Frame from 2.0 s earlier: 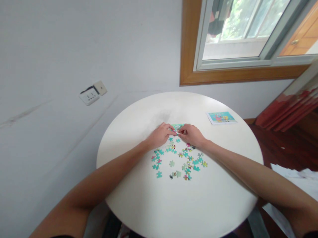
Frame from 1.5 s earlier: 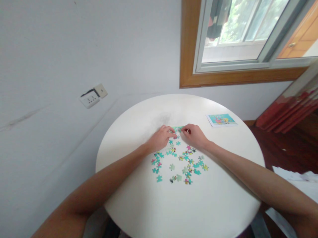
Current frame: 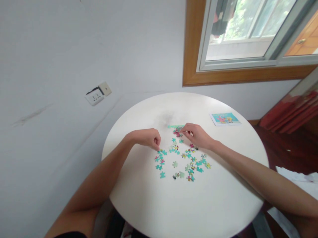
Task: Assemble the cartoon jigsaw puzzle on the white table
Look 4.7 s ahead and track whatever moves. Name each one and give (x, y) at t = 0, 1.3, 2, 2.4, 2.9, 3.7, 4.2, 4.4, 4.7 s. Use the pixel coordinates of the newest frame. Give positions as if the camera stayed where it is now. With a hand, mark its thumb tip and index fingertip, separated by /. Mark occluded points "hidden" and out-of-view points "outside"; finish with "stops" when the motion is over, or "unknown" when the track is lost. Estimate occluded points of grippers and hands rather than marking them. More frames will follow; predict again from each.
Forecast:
teal puzzle piece with reddish pattern: (191, 178) (191, 178) (193, 179) (194, 180) (191, 152) (181, 131) stops
left hand: (158, 151)/(155, 149) (169, 136)/(162, 140) (171, 132)/(166, 138) (172, 135)/(169, 139) (175, 133)/(178, 134) (171, 135)/(181, 137) stops
right hand: (184, 133)/(178, 135) (188, 177)/(189, 179) (192, 185)/(197, 183) (197, 185)/(195, 184) (190, 151)/(192, 152) (182, 130)/(180, 132) stops

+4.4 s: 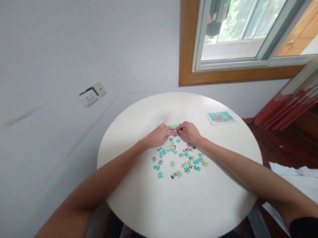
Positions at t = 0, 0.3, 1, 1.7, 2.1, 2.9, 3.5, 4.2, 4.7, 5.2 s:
bright pink puzzle piece: (189, 145) (189, 145) (189, 145) (189, 145) (189, 145) (188, 143) (183, 132) (176, 133) (172, 134) (172, 134)
left hand: (169, 135)/(178, 136) (168, 135)/(178, 136) (165, 128)/(171, 128) (164, 132)/(166, 134) (165, 132)/(166, 134) (169, 130)/(172, 130) (171, 130)/(172, 130) (174, 135)/(175, 133) (171, 135)/(172, 134) (167, 132)/(174, 134)
right hand: (179, 131)/(177, 131) (179, 130)/(178, 130) (179, 130)/(178, 131) (189, 123)/(187, 125) (190, 128)/(188, 129) (190, 146)/(188, 146) (186, 133)/(184, 134) (178, 131)/(178, 132) (183, 127)/(182, 128) (184, 126)/(182, 128)

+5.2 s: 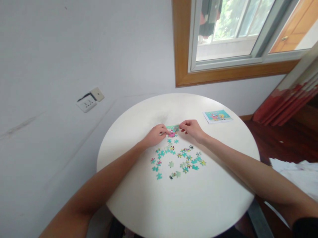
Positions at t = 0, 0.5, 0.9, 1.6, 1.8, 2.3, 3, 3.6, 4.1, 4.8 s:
teal puzzle piece with pink patch: (159, 163) (159, 163) (159, 163) (159, 163) (159, 163) (160, 162) (167, 162) (168, 159) (167, 160) (167, 131)
left hand: (165, 134)/(172, 135) (162, 132)/(169, 135) (162, 132)/(169, 135) (153, 159)/(149, 156) (151, 164)/(146, 160) (158, 165)/(160, 161) (166, 163)/(168, 166) (166, 160)/(170, 159) (168, 160)/(168, 162) (166, 132)/(167, 131)

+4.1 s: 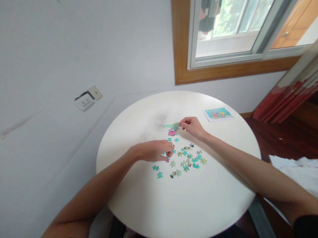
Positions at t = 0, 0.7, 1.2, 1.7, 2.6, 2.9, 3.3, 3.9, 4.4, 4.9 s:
teal puzzle piece with pink patch: (167, 159) (167, 130) stops
teal puzzle piece with pink tip: (153, 160) (153, 160) (153, 160) (153, 160) (153, 160) (153, 160) (152, 157) (153, 140) (154, 140) (155, 137)
left hand: (168, 159)/(168, 161) (166, 130)/(166, 130) (165, 130)/(166, 130) (167, 132)/(168, 131) (167, 132)/(169, 131) (161, 140)/(161, 142) (150, 158)/(150, 153) (151, 142)/(151, 141) (150, 141)/(157, 140) (155, 140)/(157, 139)

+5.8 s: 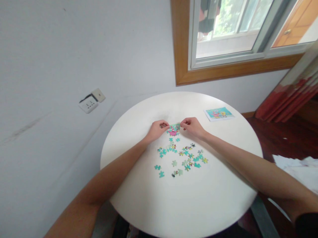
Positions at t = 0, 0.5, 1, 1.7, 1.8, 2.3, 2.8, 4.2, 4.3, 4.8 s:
multicolored puzzle piece: (189, 147) (189, 147) (189, 147) (189, 147) (189, 147) (189, 147) (189, 147) (186, 147) (184, 146) (179, 128)
left hand: (170, 127)/(169, 127) (170, 128)/(170, 128) (165, 129)/(173, 129) (163, 128)/(172, 127) (163, 128)/(172, 128) (162, 128)/(171, 127) (165, 128)/(167, 128) (170, 131)/(169, 134) (170, 131)/(169, 134) (172, 133)/(173, 134)
right hand: (182, 125)/(181, 127) (181, 126)/(181, 127) (182, 125)/(181, 127) (183, 124)/(182, 126) (183, 124)/(182, 126) (183, 124)/(182, 126) (183, 124)/(182, 126) (191, 148)/(188, 151) (190, 146)/(188, 150) (180, 129)/(179, 130)

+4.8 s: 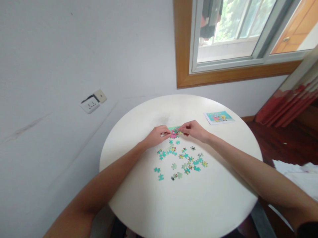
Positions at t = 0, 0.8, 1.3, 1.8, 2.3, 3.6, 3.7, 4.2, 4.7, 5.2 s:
yellow, black and red puzzle piece: (174, 149) (174, 149) (174, 149) (176, 156) stops
teal puzzle piece: (178, 142) (178, 142) (178, 142) (178, 142) (178, 142) (178, 142) (178, 142) (180, 147) (182, 147) (183, 149)
left hand: (172, 135)/(173, 136) (174, 135)/(173, 136) (171, 134)/(173, 132) (168, 136)/(169, 134) (171, 142)/(173, 141) (168, 133)/(169, 134) stops
right hand: (181, 131)/(180, 133) (175, 135)/(177, 135) (177, 134)/(175, 135) (178, 147)/(178, 154) (185, 129)/(179, 131) (189, 134)/(181, 137) (188, 137)/(180, 141) (188, 143)/(182, 149) (188, 143)/(183, 149) (190, 138)/(184, 143)

